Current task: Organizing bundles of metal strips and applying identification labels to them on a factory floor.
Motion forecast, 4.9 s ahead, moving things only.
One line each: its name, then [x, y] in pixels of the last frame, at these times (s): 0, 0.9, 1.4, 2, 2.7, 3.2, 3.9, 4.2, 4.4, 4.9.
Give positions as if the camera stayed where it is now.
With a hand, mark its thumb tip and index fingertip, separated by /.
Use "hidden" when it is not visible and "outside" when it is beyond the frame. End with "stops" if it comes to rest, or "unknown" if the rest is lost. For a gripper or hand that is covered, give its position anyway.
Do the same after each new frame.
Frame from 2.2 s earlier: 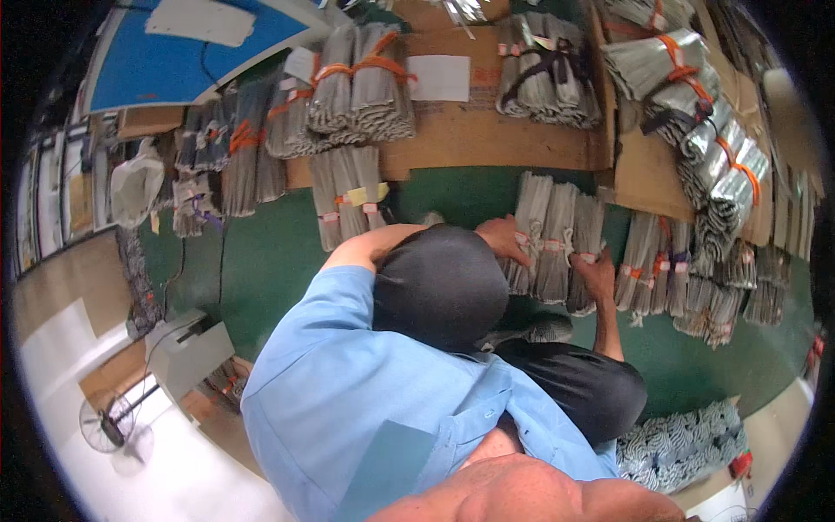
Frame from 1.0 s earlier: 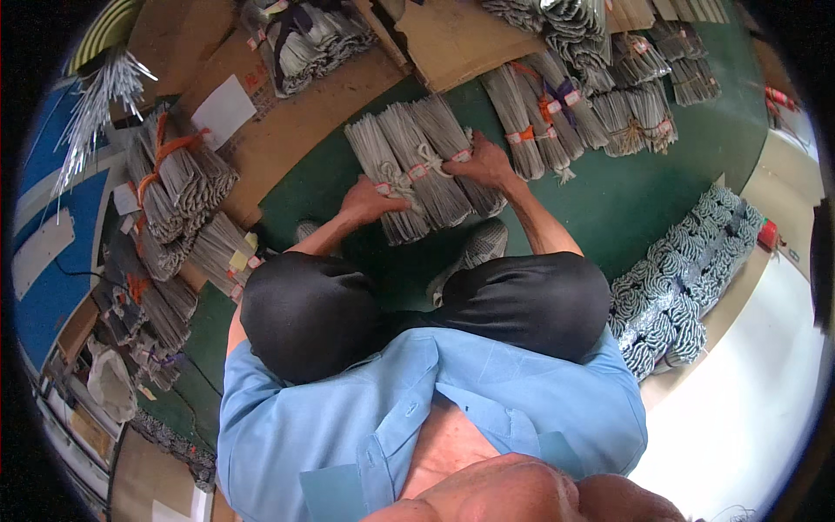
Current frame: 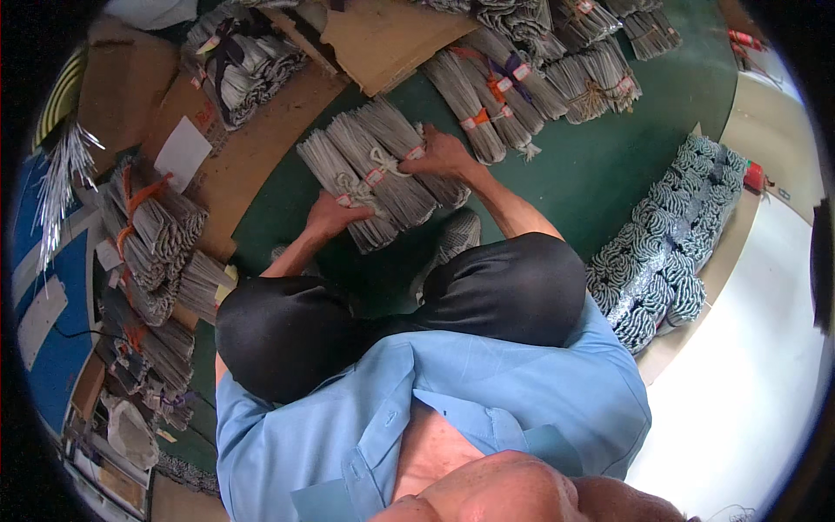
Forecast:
white-tied metal strip bundle: [346, 192] [343, 231] stops
pair of white-tied metal strip bundles: [401, 163] [382, 202] [394, 202] stops
purple-tied metal strip bundle: [519, 72] [519, 72] [519, 72] [519, 72] [514, 71] [513, 69] [541, 81] [522, 113] [497, 137] [318, 185]
left hand: [365, 213]/[354, 191] [359, 258]/[349, 226] [310, 282]/[304, 264] [412, 184]/[403, 164] [474, 142]/[460, 132] [490, 178]/[464, 153] [485, 144]/[470, 128] [517, 136]/[507, 129] [513, 150]/[498, 148] [340, 182]/[338, 188]
right hand: [404, 169]/[426, 135] [386, 211]/[398, 179] [428, 167]/[438, 145] [508, 94]/[523, 77] [511, 85]/[523, 71] [512, 83]/[525, 69] [537, 93]/[545, 83] [522, 127]/[516, 119] [501, 159]/[497, 150] [343, 209]/[348, 186]

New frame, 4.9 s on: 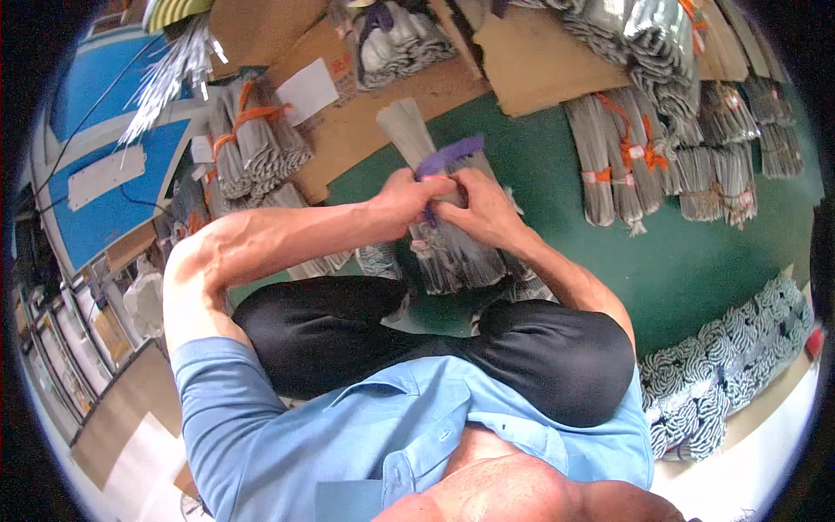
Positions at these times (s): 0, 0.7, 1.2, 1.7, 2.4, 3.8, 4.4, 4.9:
purple-tied metal strip bundle: [428, 176] [333, 127] stops
orange-tied metal strip bundle: [624, 159] [624, 159] [633, 156] [630, 155] [611, 179] [394, 153] [405, 154] [405, 151]
left hand: [450, 181]/[445, 185] [342, 123]/[337, 125] [348, 121]/[338, 125] [346, 125]/[332, 127] [337, 148]/[326, 146] [409, 161]/[417, 170] [398, 153]/[416, 159] [395, 150]/[414, 155]
right hand: [443, 208]/[456, 188] [627, 190]/[637, 180] [630, 177]/[648, 165] [627, 167]/[641, 157] [603, 203]/[616, 193] [418, 195]/[420, 147] [419, 191]/[430, 145] [416, 190]/[434, 141]

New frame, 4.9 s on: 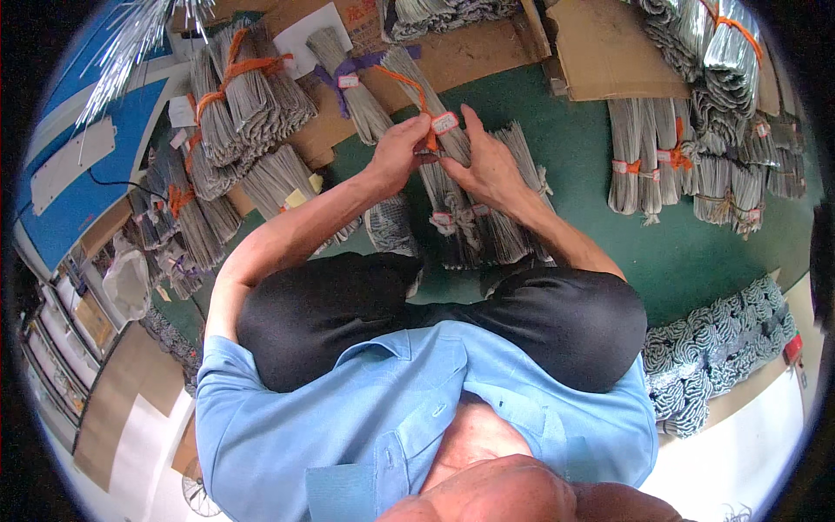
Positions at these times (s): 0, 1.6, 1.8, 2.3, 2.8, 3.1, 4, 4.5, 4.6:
purple-tied metal strip bundle: [348, 84] [340, 89] [344, 133] [605, 189] [648, 149] [646, 161] [626, 127] [633, 149] [633, 149]
orange-tied metal strip bundle: [436, 117] [664, 164] [667, 150] stops
left hand: [423, 114]/[443, 122] [342, 92]/[339, 93] [345, 156]/[342, 146] [568, 203]/[557, 180] [644, 170]/[629, 145] [634, 181]/[621, 156] [632, 141]/[605, 125] [657, 171]/[604, 154] [655, 175]/[609, 154]
right hand: [447, 162]/[468, 109] [652, 184]/[669, 157] [647, 171]/[666, 147] [662, 182]/[679, 172] [661, 184]/[670, 177] [674, 209]/[679, 204] [666, 190]/[669, 190] [680, 187]/[679, 185] [678, 185]/[679, 183]

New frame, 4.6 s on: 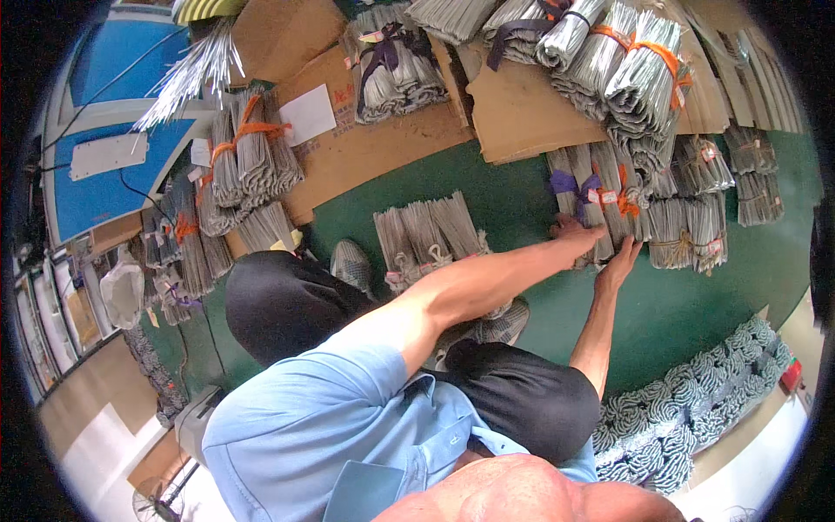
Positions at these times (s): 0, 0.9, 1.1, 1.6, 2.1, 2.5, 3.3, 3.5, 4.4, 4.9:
white-tied metal strip bundle: [393, 245] [404, 258] [411, 251] [467, 227] [447, 240] [502, 232] [529, 232] [519, 224] stops
pair of white-tied metal strip bundles: [440, 236] [456, 253] [465, 247] [522, 225] [561, 235] [561, 235] [561, 235] [561, 235] [561, 235] hidden
left hand: [605, 229]/[564, 219] [422, 281]/[412, 270] [422, 270]/[415, 262] [486, 245]/[467, 236] [462, 253]/[455, 244] [526, 251]/[513, 241] [539, 255]/[482, 237] [535, 247]/[472, 233] [487, 279]/[465, 249] [235, 347]/[237, 338]
right hand: [633, 237]/[639, 238] [468, 281]/[492, 252] [476, 276]/[497, 252] [528, 246]/[552, 225] [515, 272]/[545, 237] [503, 302]/[533, 254] [567, 281]/[576, 276] [555, 274]/[567, 272] [552, 283]/[570, 288] [537, 458]/[540, 444]

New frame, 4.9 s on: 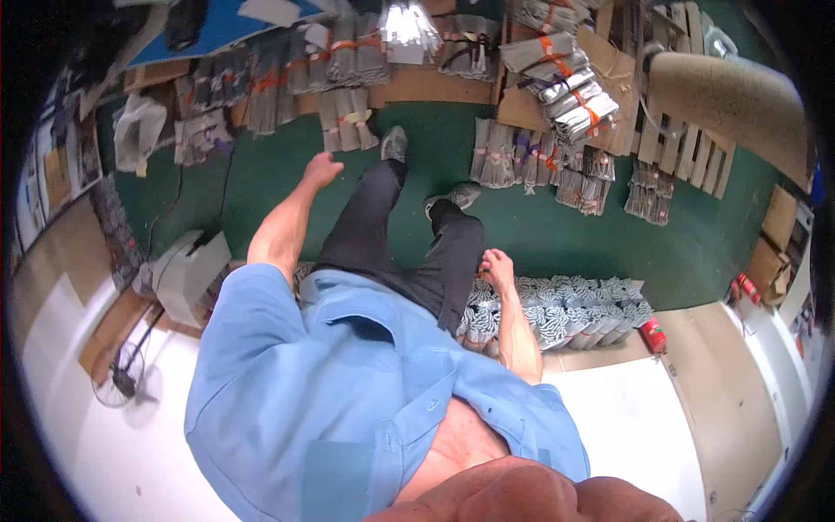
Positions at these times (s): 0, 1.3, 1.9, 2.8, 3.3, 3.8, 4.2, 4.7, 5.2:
black-tied strip bundle with yellow label: [363, 117] [363, 117] [363, 117] [371, 121] [367, 126] [368, 136] [365, 143] [372, 156] [371, 148]
left hand: [341, 166]/[332, 164] [304, 287]/[311, 290] [340, 271]/[323, 261] [335, 270]/[326, 259] [340, 269]/[331, 261] stops
right hand: [485, 252]/[485, 251] [419, 241]/[426, 238] [379, 149]/[393, 138] [369, 137]/[388, 130] [369, 139]/[376, 136] [369, 149]/[375, 145] [363, 156]/[374, 154] [367, 170]/[384, 167] [369, 163]/[381, 158]

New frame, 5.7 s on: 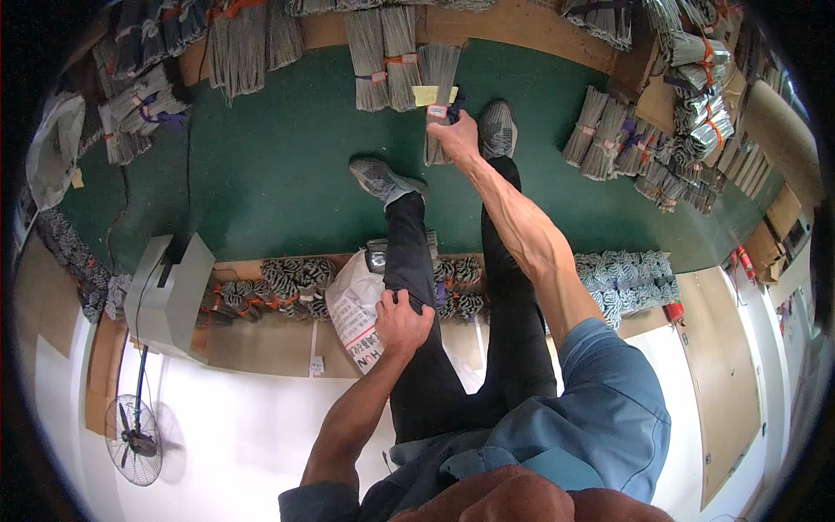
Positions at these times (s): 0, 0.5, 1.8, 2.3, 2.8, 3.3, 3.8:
black-tied strip bundle with yellow label: [438, 104] [421, 98] [381, 65] stops
right hand: [433, 125]/[449, 115] [416, 123]/[432, 114] [393, 97]/[407, 94] [396, 102]/[409, 99] [409, 90]/[387, 67] [409, 85]/[377, 70] [396, 85]/[381, 73]

